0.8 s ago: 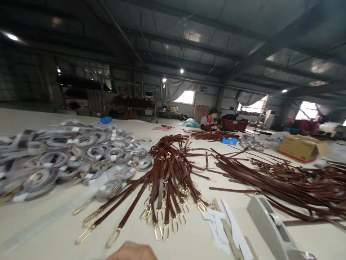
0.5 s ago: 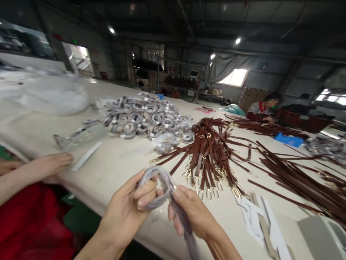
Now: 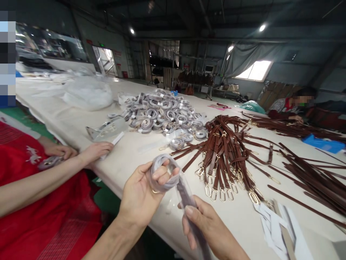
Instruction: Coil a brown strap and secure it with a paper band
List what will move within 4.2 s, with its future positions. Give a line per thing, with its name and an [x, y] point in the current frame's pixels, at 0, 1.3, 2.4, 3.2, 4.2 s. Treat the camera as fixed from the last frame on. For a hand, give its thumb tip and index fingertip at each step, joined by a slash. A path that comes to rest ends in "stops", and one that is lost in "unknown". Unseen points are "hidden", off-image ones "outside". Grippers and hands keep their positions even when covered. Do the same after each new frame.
brown strap in translucent plastic sleeve: [165, 173] [187, 224] [190, 198] [191, 195] [190, 192]
left hand: [155, 164]/[167, 163] [190, 246]/[185, 242] [178, 201]/[192, 206] [186, 207]/[194, 202] [190, 203]/[191, 198]
right hand: [187, 206]/[184, 218] [211, 230]/[207, 235] [203, 206]/[195, 199] [196, 214]/[193, 202] [229, 221]/[222, 210]

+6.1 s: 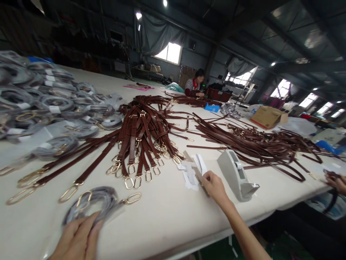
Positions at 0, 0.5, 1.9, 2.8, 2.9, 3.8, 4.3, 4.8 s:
brown strap in translucent plastic sleeve: hidden [94, 207] [95, 210] [95, 210] [93, 211] [74, 225] [72, 231] [104, 241]
white and tan paper band: [196, 171] [185, 181] [145, 190] [158, 177] [158, 173] [145, 200] [112, 240] [79, 235]
right hand: [203, 178]/[204, 181] [189, 186]/[192, 196] [180, 223]/[192, 240] [159, 181]/[168, 185] [160, 180]/[171, 185] [163, 209]/[165, 217] [136, 245]/[148, 259] [105, 244]/[112, 256]

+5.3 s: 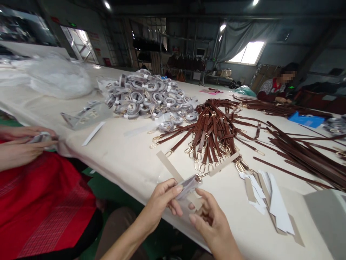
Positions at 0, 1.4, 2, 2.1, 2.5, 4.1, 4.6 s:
brown strap in translucent plastic sleeve: [187, 188] [197, 217] [191, 226] [192, 224] [192, 202] hidden hidden
white and tan paper band: [177, 178] [197, 193] [198, 231] [191, 241] [191, 218] hidden hidden
left hand: [184, 187]/[182, 196] [198, 215]/[196, 220] [193, 210]/[190, 221] [190, 207]/[188, 221] [187, 197]/[184, 210] unknown
right hand: [192, 211]/[194, 193] [196, 204]/[197, 191] [203, 219]/[189, 209] [203, 221]/[188, 209] [210, 212]/[202, 202] outside outside

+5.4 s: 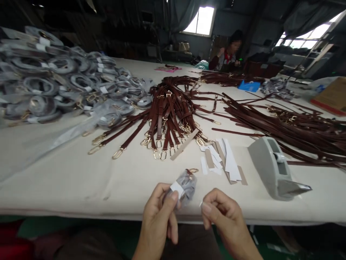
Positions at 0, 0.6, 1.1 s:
brown strap in translucent plastic sleeve: [183, 188] [170, 195] [166, 203]
white and tan paper band: [177, 189] [169, 196] [164, 202]
small piece of clear tape: [202, 205] [174, 201] [166, 207]
left hand: [177, 191]/[176, 199] [170, 202]/[171, 206] [163, 205]/[166, 214]
right hand: [206, 204]/[207, 214] [174, 200]/[181, 212] [166, 209]/[173, 219]

